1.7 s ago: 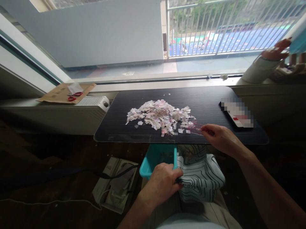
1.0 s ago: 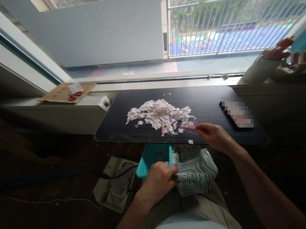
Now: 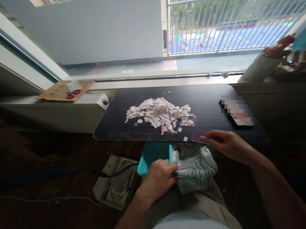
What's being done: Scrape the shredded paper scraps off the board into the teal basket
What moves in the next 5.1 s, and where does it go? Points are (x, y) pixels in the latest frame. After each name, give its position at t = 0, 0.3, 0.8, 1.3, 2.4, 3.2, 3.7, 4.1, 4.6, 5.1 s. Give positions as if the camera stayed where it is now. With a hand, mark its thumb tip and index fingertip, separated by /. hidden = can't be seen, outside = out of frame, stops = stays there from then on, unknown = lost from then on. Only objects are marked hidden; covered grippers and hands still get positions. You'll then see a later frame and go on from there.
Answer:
teal plastic basket: (155, 158) (155, 158) (155, 158) (156, 158) (171, 158) stops
striped fabric bin: (194, 169) (194, 169) (194, 169) (195, 168) (215, 178) (216, 178) (214, 176) stops
clear pink plastic protractor: (200, 137) (193, 137) (187, 123) (192, 130) (184, 124) (183, 137) (182, 126) (180, 129) (182, 129) (186, 129)
left hand: (176, 177)/(175, 171) (176, 178)/(176, 172) (176, 178)/(175, 173) (178, 178)/(176, 172) (193, 192)/(188, 183) stops
right hand: (207, 140)/(205, 141) (201, 139)/(200, 141) (192, 126)/(190, 126) (199, 132)/(196, 134) (192, 128)/(190, 128) (189, 136)/(187, 137) (187, 129)/(185, 129) (187, 130)/(185, 131) (188, 130)/(186, 131) (192, 129)/(189, 130)

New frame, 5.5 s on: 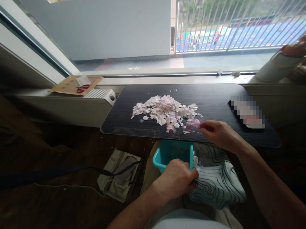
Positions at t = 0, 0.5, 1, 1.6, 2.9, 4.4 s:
teal plastic basket: (174, 156) (173, 155) (169, 155) (159, 154) (171, 155) (189, 156)
striped fabric bin: (217, 176) (216, 176) (211, 173) (198, 169) (212, 174) (237, 184)
clear pink plastic protractor: (195, 127) (192, 124) (198, 129) (200, 131) (210, 122) (202, 127)
left hand: (194, 189)/(190, 179) (193, 188)/(189, 179) (190, 185)/(187, 176) (179, 176)/(178, 170) (189, 183)/(188, 176) (212, 195)/(207, 185)
right hand: (201, 129)/(198, 130) (200, 127)/(197, 127) (203, 130)/(201, 132) (209, 133)/(207, 133) (217, 127)/(214, 126) (212, 130)/(209, 132)

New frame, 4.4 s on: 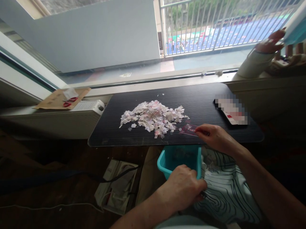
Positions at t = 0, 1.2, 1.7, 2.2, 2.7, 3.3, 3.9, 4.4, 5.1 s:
teal plastic basket: (180, 161) (178, 161) (178, 161) (178, 161) (178, 161) (173, 161) (160, 161) (162, 160) (174, 161)
striped fabric bin: (226, 185) (226, 186) (226, 185) (226, 184) (225, 183) (218, 181) (202, 174) (203, 174) (218, 180)
clear pink plastic protractor: (189, 130) (198, 128) (196, 135) (194, 137) (200, 137) (188, 145) (211, 151) (211, 147) (189, 139)
left hand: (203, 199)/(197, 189) (202, 199)/(196, 190) (201, 197)/(195, 188) (201, 196)/(195, 187) (201, 196)/(195, 186) (196, 195)/(190, 185) (181, 183)/(180, 177) (182, 184)/(181, 178) (197, 192)/(191, 183)
right hand: (198, 132)/(196, 134) (205, 129)/(204, 130) (203, 137)/(201, 137) (201, 140)/(199, 141) (207, 141)/(206, 142) (198, 146)/(196, 148) (220, 154)/(219, 156) (220, 150)/(217, 150) (200, 140)/(196, 141)

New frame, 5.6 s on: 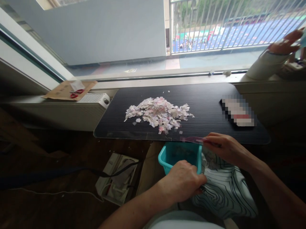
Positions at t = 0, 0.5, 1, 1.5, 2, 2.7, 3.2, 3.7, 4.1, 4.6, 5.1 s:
teal plastic basket: (180, 157) (179, 158) (178, 158) (175, 158) (166, 169) (164, 168) (166, 158) (165, 154) (161, 159) (148, 165) (149, 164)
striped fabric bin: (227, 184) (226, 184) (224, 180) (220, 180) (209, 186) (202, 180) (202, 169) (200, 165) (197, 170) (190, 167) (190, 169)
clear pink plastic protractor: (194, 140) (192, 142) (190, 135) (186, 139) (206, 143) (203, 152) (204, 146) (203, 145) (202, 145) (191, 117) (191, 118)
left hand: (202, 193)/(197, 183) (201, 193)/(196, 183) (199, 191)/(194, 181) (196, 190)/(191, 180) (186, 205)/(185, 195) (184, 197)/(184, 189) (187, 181)/(186, 170) (186, 176)/(182, 170) (180, 181)/(176, 178) (170, 187)/(169, 187) (171, 187)/(168, 187)
right hand: (205, 144)/(202, 146) (200, 142)/(200, 146) (197, 138)/(195, 139) (195, 143)/(194, 144) (213, 151)/(212, 148) (207, 156)/(203, 155) (206, 152)/(203, 153) unknown

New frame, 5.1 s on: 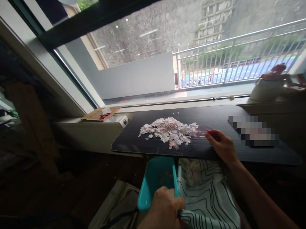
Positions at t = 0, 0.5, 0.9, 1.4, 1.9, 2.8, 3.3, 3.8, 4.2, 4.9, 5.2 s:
teal plastic basket: (159, 183) (163, 181) (164, 181) (164, 181) (170, 178) (177, 178) (176, 180) (177, 179) (177, 179) (173, 179) (173, 179)
striped fabric bin: (207, 194) (213, 193) (214, 197) (215, 200) (221, 199) (229, 199) (228, 199) (228, 199) (229, 198) (222, 196) (222, 197)
clear pink plastic protractor: (201, 132) (196, 135) (197, 135) (200, 137) (197, 137) (192, 148) (191, 143) (192, 140) (192, 145) (184, 142) (184, 143)
left hand: (184, 218)/(180, 217) (187, 223)/(184, 217) (189, 228)/(184, 220) (188, 226)/(185, 221) (196, 222)/(190, 214) (205, 226)/(198, 215) (210, 221)/(200, 211) (212, 221)/(203, 210) (213, 221)/(203, 209) (207, 219)/(198, 209) (207, 219)/(198, 209)
right hand: (205, 134)/(207, 134) (202, 137)/(201, 134) (204, 136)/(202, 134) (206, 136)/(205, 136) (204, 138)/(202, 138) (198, 144)/(196, 144) (198, 142)/(196, 140) (198, 143)/(197, 140) (198, 144)/(197, 143) (190, 143)/(189, 142) (190, 144)/(189, 143)

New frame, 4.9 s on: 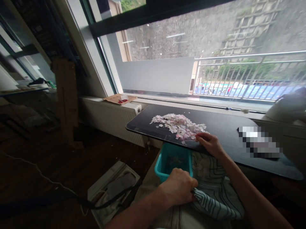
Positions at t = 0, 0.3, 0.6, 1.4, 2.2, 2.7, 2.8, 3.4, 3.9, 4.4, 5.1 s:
teal plastic basket: (174, 163) (174, 163) (174, 163) (174, 163) (174, 163) (173, 163) (173, 163) (166, 159) (165, 159) (163, 158) (177, 160)
striped fabric bin: (216, 186) (215, 186) (215, 186) (215, 186) (215, 187) (214, 187) (214, 187) (204, 182) (204, 181) (202, 178) (219, 187)
clear pink plastic protractor: (191, 136) (190, 136) (189, 136) (187, 138) (194, 133) (194, 134) (195, 134) (202, 136) (203, 139) (207, 143) (191, 135)
left hand: (198, 199)/(191, 191) (198, 199)/(191, 191) (196, 199)/(191, 192) (196, 199)/(190, 192) (195, 201)/(190, 191) (195, 201)/(190, 192) (194, 200)/(189, 192) (182, 191)/(178, 186) (183, 190)/(179, 186) (183, 187)/(178, 183) (196, 197)/(192, 185)
right hand: (196, 137)/(195, 137) (195, 138)/(194, 138) (194, 138)/(193, 136) (193, 140)/(191, 139) (198, 135)/(197, 135) (199, 136)/(198, 137) (200, 136)/(199, 137) (206, 137)/(204, 137) (209, 140)/(208, 140) (213, 144)/(211, 145) (197, 137)/(196, 138)

